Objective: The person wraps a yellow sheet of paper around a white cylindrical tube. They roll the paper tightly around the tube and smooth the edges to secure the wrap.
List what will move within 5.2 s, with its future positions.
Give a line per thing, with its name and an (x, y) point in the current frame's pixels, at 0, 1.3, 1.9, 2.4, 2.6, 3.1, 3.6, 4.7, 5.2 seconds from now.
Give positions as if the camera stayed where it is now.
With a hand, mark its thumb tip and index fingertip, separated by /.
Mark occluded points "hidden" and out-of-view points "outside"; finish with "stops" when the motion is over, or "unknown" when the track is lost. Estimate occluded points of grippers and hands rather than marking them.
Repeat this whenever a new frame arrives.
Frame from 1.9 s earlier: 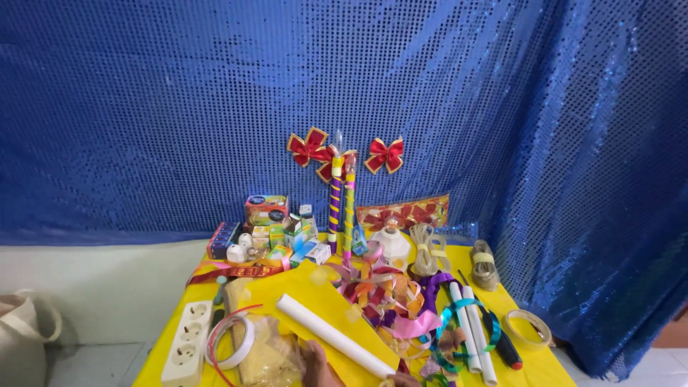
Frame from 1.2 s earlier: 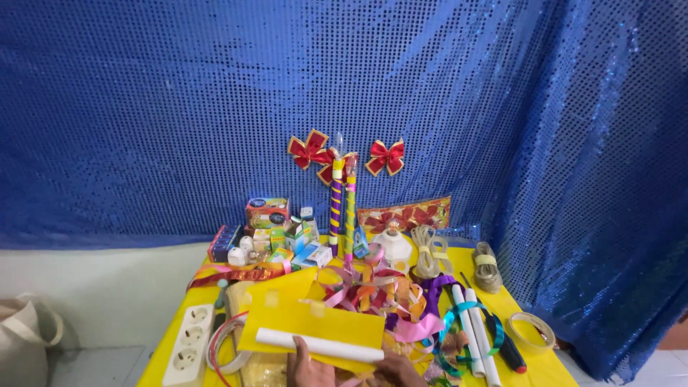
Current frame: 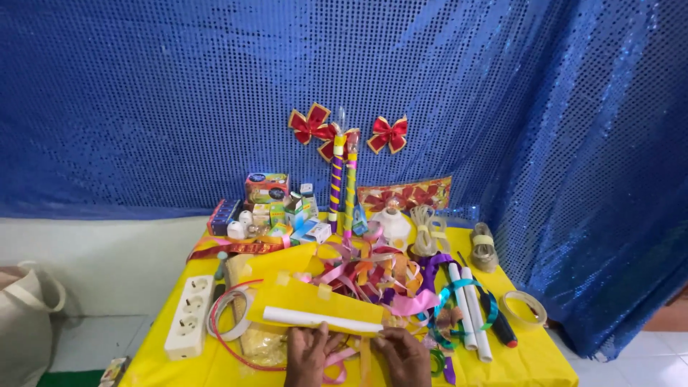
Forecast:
white cylindrical tube: (324, 321) (327, 328) (329, 329) (333, 328) stops
yellow paper sheet with tape tabs: (318, 310) (321, 315) (321, 316) (326, 315) (326, 317) (325, 326) stops
left hand: (325, 322)/(317, 314) (316, 323)/(316, 312) (315, 323)/(311, 324) (312, 325)/(310, 316) (314, 325)/(312, 327) (316, 322)/(308, 308) (315, 321)/(307, 312) (319, 325)/(308, 308) (327, 332)/(309, 313)
right hand: (376, 340)/(377, 337) (382, 337)/(385, 337) (387, 332)/(387, 338) (392, 326)/(391, 330) (391, 327)/(391, 331) (389, 328)/(393, 332) (393, 328)/(394, 329) stops

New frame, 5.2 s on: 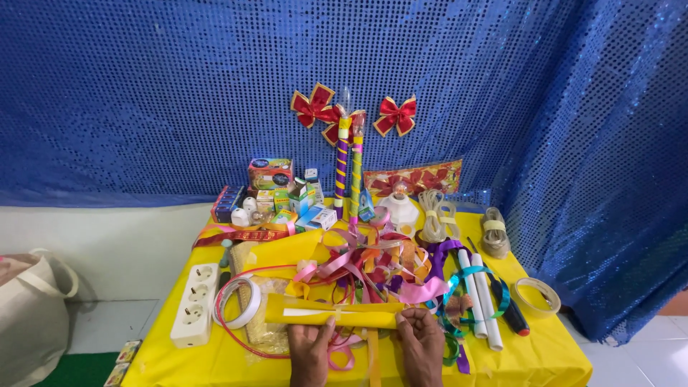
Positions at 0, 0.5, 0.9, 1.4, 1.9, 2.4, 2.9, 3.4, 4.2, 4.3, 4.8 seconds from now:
left hand: (331, 320)/(312, 300) (329, 317)/(310, 300) (331, 317)/(312, 297) (331, 317)/(298, 297) (335, 318)/(300, 296) (326, 313)/(289, 294) (331, 311)/(301, 293) (330, 311)/(309, 309) (333, 312)/(328, 311) (334, 314)/(325, 313) (318, 314)/(307, 317)
right hand: (400, 315)/(401, 316) (399, 318)/(402, 319) (398, 321)/(401, 322) (396, 320)/(398, 323) (385, 323)/(392, 300) (382, 328)/(391, 301) (380, 330)/(379, 323) (373, 335)/(376, 311) (381, 331)/(378, 314) (378, 332)/(376, 316) (386, 331)/(375, 326)

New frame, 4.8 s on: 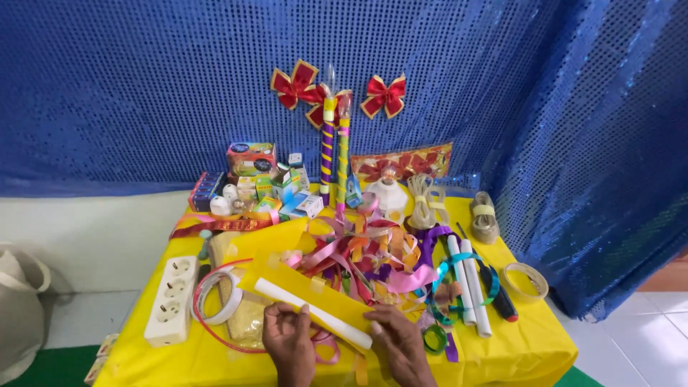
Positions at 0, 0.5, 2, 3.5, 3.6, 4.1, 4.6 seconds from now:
white cylindrical tube: (314, 313) (311, 312) (329, 302) (324, 296) stops
yellow paper sheet with tape tabs: (312, 301) (309, 301) (322, 291) (316, 289) stops
left hand: (304, 308)/(292, 311) (306, 307)/(296, 308) (331, 293)/(304, 275) (310, 288)/(299, 269) (313, 288)/(300, 272) (320, 291)/(304, 274) (319, 290)/(301, 277)
right hand: (374, 324)/(363, 318) (361, 332)/(355, 331) (371, 323)/(371, 322) (340, 311)/(343, 300) (342, 311)/(342, 299) (341, 306)/(338, 294) (345, 307)/(338, 301)

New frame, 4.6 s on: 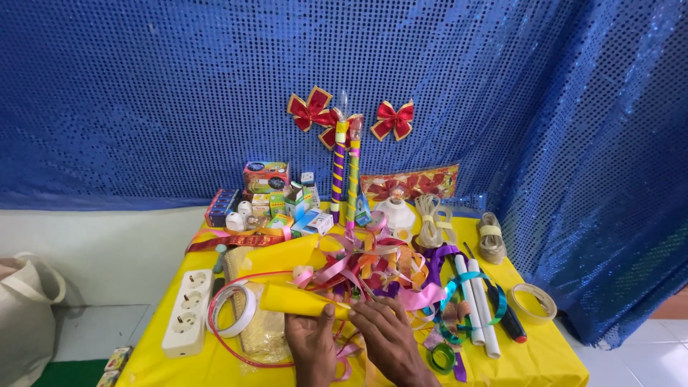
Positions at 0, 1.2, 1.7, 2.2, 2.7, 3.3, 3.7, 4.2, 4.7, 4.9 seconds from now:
white cylindrical tube: (335, 310) (336, 307) (323, 303) (350, 318) (353, 322) (350, 318) (348, 323) (354, 321) (345, 301) (341, 296)
yellow paper sheet with tape tabs: (327, 306) (330, 296) (322, 287) (353, 307) (357, 311) (359, 310) (355, 311) (362, 308) (347, 289) (335, 282)
left hand: (330, 304)/(313, 291) (329, 305)/(311, 282) (337, 307)/(323, 289) (361, 330)/(354, 297) (366, 333)/(360, 300) (357, 328)/(354, 301) (355, 326)/(358, 313) (359, 327)/(358, 310) (352, 300)/(343, 298) (349, 291)/(334, 283)
right hand: (355, 322)/(349, 316) (369, 325)/(370, 311) (370, 325)/(380, 310) (371, 300)/(369, 305) (370, 302)/(370, 307) (377, 302)/(372, 300) (377, 301)/(375, 296) (371, 301)/(373, 291) (392, 309)/(394, 295) (369, 346)/(378, 348)

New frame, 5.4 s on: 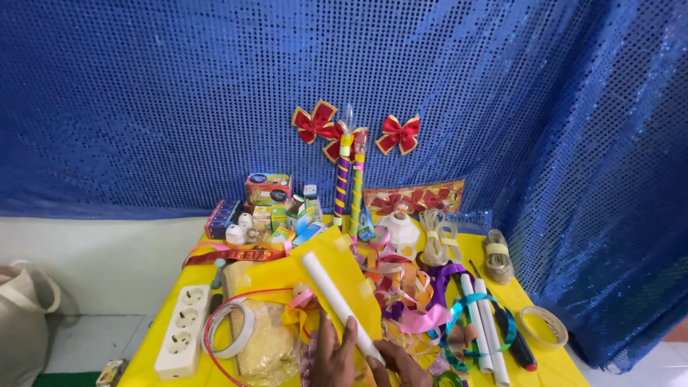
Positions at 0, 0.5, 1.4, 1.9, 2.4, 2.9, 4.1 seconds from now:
white cylindrical tube: (343, 309) (338, 307) (335, 327) (345, 322) (339, 329) stops
yellow paper sheet with tape tabs: (340, 299) (338, 302) (331, 316) (341, 318) (336, 328) (335, 330) (333, 321)
left hand: (350, 318)/(327, 301) (349, 316)/(340, 305) (343, 327)/(335, 318) (343, 359)/(349, 346) (338, 333)/(340, 329) (271, 303)/(287, 274) (320, 318)/(310, 301)
right hand: (370, 357)/(371, 346) (394, 336)/(394, 320) (383, 353)/(379, 334) (384, 348)/(377, 334) (381, 352)/(372, 342) (383, 353)/(373, 338) (402, 348)/(381, 344)

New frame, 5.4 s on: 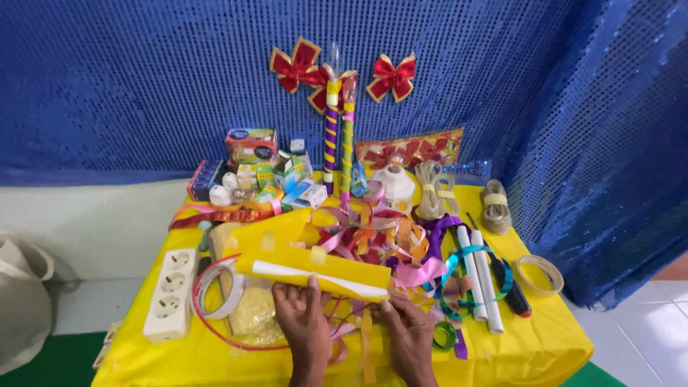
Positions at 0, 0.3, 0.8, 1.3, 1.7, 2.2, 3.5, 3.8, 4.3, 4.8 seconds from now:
white cylindrical tube: (320, 281) (321, 280) (325, 288) (328, 288) (328, 287) (327, 288) (334, 285) (329, 286) (326, 290) (331, 297)
yellow paper sheet with tape tabs: (316, 272) (316, 271) (320, 280) (323, 278) (323, 278) (323, 277) (329, 274) (322, 276) (321, 278) (324, 284)
left hand: (312, 279)/(300, 271) (310, 276)/(299, 270) (320, 281)/(302, 266) (322, 280)/(305, 269) (322, 280)/(293, 266) (305, 284)/(296, 266) (326, 281)/(307, 272) (324, 286)/(311, 281) (316, 285)/(316, 285) (327, 294)/(313, 299)
right hand: (381, 303)/(373, 301) (378, 304)/(377, 297) (387, 300)/(389, 318) (391, 297)/(396, 285) (387, 295)/(382, 291) (386, 299)/(381, 293) (387, 310)/(382, 300) (378, 318)/(374, 305) (362, 329)/(371, 299) (374, 327)/(374, 318)

